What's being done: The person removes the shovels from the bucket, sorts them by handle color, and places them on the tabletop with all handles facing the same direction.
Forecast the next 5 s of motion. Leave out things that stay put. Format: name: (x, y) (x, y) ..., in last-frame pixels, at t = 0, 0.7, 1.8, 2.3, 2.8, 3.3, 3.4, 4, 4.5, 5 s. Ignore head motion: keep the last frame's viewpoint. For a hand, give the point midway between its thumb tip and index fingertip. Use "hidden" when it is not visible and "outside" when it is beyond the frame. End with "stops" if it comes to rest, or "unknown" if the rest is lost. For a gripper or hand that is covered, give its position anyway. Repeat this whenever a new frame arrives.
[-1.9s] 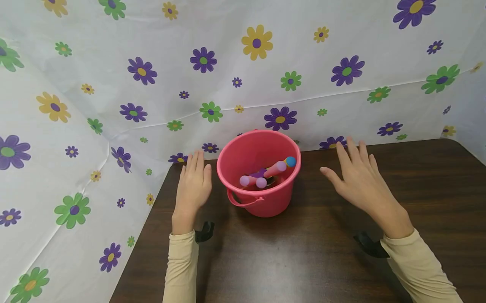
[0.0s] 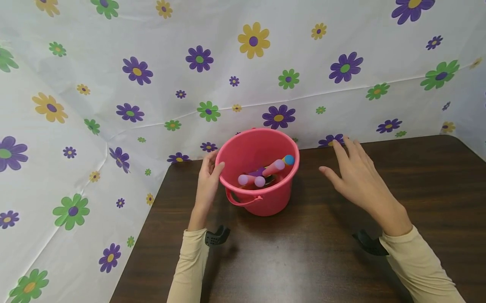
right hand: (329, 156) (312, 155) (282, 155) (280, 159) (279, 157) (274, 156) (274, 157) (269, 160) stops

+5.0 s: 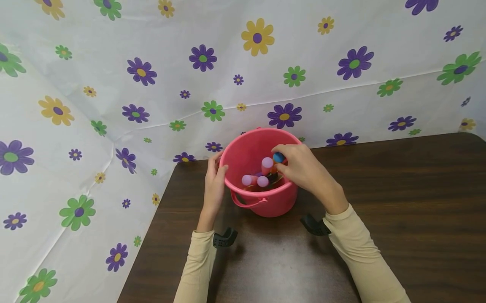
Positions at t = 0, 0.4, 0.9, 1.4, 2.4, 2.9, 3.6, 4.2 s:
green toy shovel with yellow handle and blue tip: (275, 167) (275, 167) (275, 167) (276, 167) (287, 168) (291, 169) (289, 165) (296, 158)
right hand: (275, 161) (275, 162) (276, 162) (277, 162) (291, 158) (297, 158) (306, 157) (318, 151)

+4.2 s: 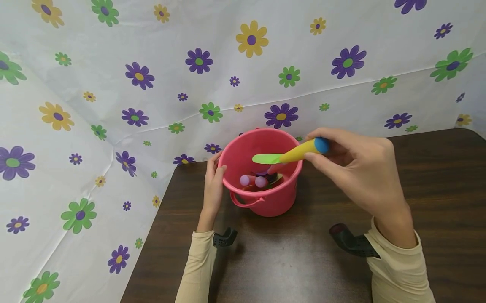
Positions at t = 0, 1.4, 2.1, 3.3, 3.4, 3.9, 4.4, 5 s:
green toy shovel with yellow handle and blue tip: (290, 156) (336, 134) (353, 136) (350, 147) (350, 147) (348, 149) (347, 153) (346, 157)
right hand: (311, 149) (362, 121) (376, 124) (363, 135) (363, 136) (360, 140) (360, 147) (361, 155)

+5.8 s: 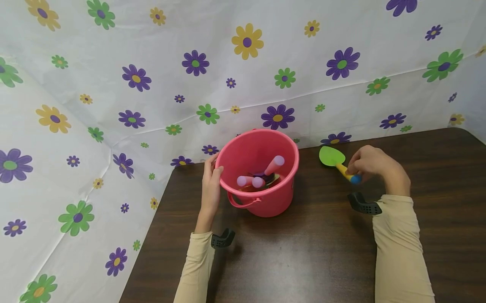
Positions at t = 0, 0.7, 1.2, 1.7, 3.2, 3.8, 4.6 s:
green toy shovel with yellow handle and blue tip: (340, 167) (338, 170) (336, 171) (336, 171) (312, 168) stops
right hand: (353, 172) (349, 179) (346, 184) (345, 181) (324, 122) (296, 138) (266, 156)

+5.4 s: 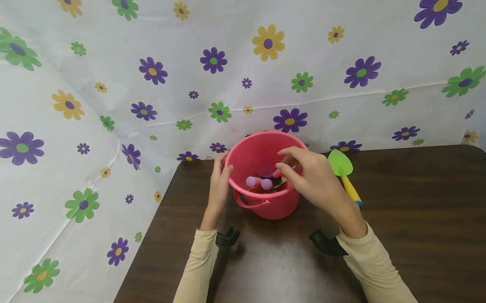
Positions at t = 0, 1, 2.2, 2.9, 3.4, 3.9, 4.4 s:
right hand: (279, 163) (264, 191) (264, 191) (265, 194) (266, 197) (266, 191) (266, 186)

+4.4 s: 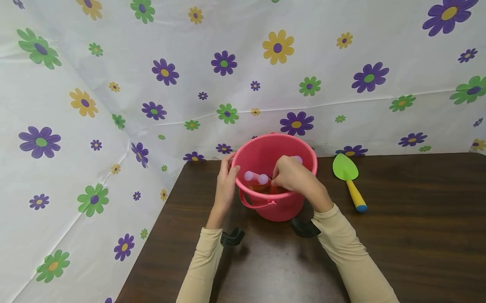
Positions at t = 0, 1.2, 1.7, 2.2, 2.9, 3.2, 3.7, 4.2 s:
green trowel with wooden handle: (266, 189) (269, 191) (272, 191) (276, 191) (284, 188) (289, 182) (300, 160) (314, 168)
right hand: (272, 187) (275, 187) (281, 181) (290, 172) (310, 162) (326, 154) (336, 147) (349, 167)

